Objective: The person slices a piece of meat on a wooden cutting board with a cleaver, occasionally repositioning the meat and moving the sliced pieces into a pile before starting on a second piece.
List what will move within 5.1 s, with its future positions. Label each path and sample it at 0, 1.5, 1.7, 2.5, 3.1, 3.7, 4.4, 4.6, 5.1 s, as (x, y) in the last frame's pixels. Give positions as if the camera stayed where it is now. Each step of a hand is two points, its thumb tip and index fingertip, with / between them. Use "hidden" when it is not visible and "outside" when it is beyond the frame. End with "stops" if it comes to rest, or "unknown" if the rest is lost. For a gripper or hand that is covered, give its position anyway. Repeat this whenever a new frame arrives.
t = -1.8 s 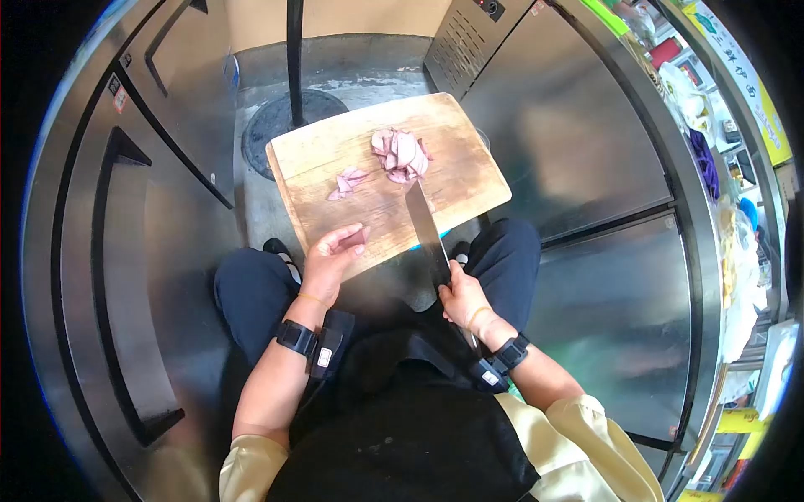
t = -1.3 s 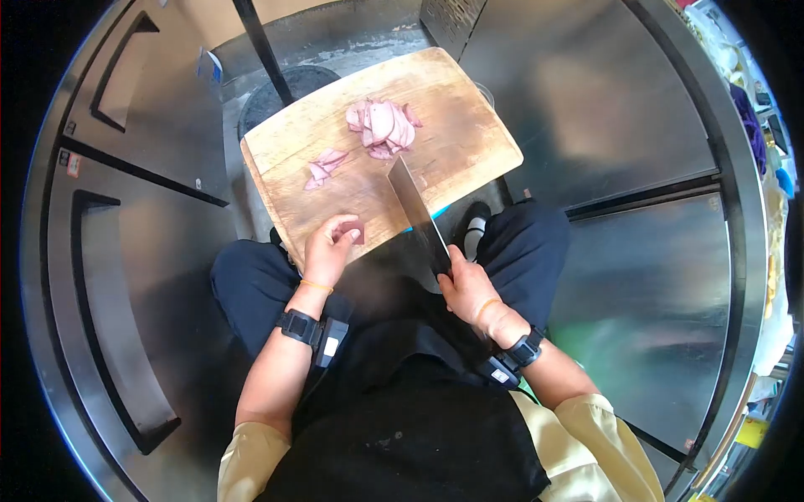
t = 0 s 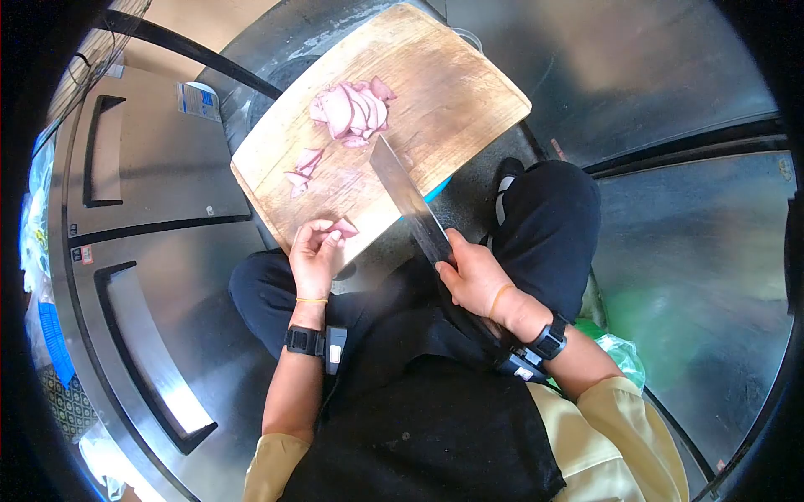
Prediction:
steel cleaver: (411, 205) (356, 247) (357, 245) (336, 225) (351, 244) (346, 231) (342, 236) (350, 236) (379, 218)
right hand: (439, 267)/(444, 248) (424, 288)/(411, 267) (425, 286)/(413, 268) (399, 256)/(390, 242) (418, 280)/(410, 268) (414, 261)/(401, 248) (417, 275)/(401, 260) (416, 275)/(408, 262) (435, 274)/(435, 258)

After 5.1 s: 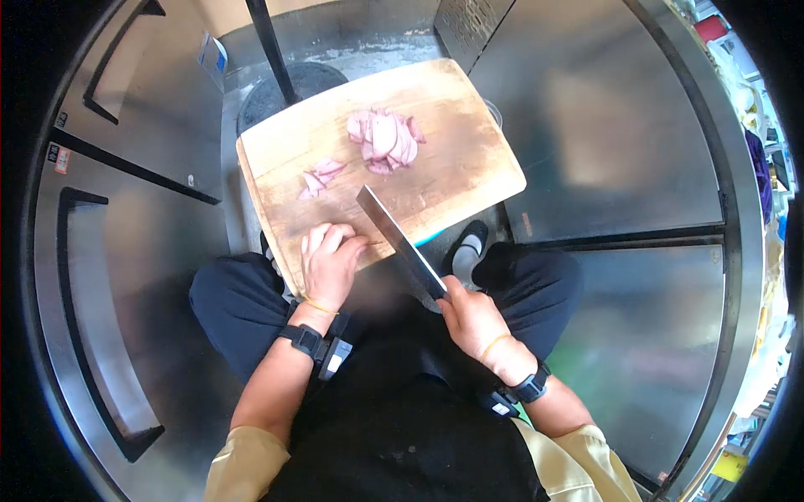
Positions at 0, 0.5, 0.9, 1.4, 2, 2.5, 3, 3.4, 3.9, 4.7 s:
steel cleaver: (402, 245) (364, 210) (364, 228) (392, 235) (420, 232) (379, 254) (390, 235) (376, 256) (391, 257) (390, 261)
left hand: (358, 250)/(363, 240) (307, 198)/(332, 186) (317, 211)/(336, 201) (316, 215)/(326, 196) (309, 185)/(296, 169) (342, 253)/(338, 242) (338, 252)/(337, 243) (339, 254)/(339, 249) (345, 256)/(340, 241) (346, 253)/(344, 247)
right hand: (441, 304)/(446, 290) (397, 278)/(394, 246) (397, 289)/(387, 260) (422, 301)/(416, 280) (439, 295)/(436, 266) (431, 300)/(428, 288) (436, 284)/(433, 270) (425, 302)/(420, 288) (429, 310)/(430, 297) (428, 311)/(429, 295)

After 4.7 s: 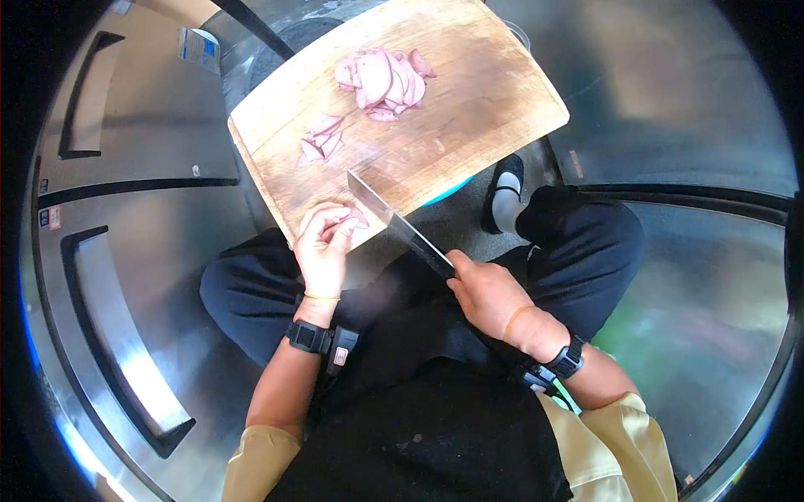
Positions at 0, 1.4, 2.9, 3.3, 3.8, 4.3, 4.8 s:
steel cleaver: (402, 226) (385, 211) (374, 232) (374, 232) (378, 228) (375, 219) (322, 208)
small chunk of pink meat: (352, 218) (363, 218) (357, 206) (357, 203) (356, 209) (353, 211) (343, 216)
left hand: (352, 221)/(349, 214) (369, 230)/(365, 216) (350, 226)/(352, 220) (349, 229)/(353, 217) (355, 225)/(352, 214) (358, 221)/(354, 214) (352, 228)/(347, 217)
right hand: (452, 283)/(453, 264) (432, 265)/(435, 252) (450, 293)/(439, 271) (452, 298)/(435, 268) (453, 285)/(440, 263) (436, 268)/(435, 252) (396, 242)/(387, 226)

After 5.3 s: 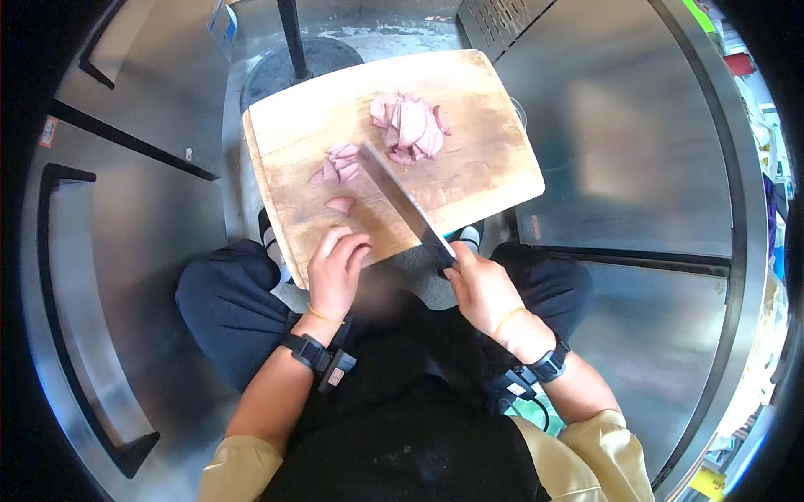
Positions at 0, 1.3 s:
steel cleaver: (406, 206) (394, 250)
right hand: (449, 272)/(451, 253) (424, 309)/(428, 290)

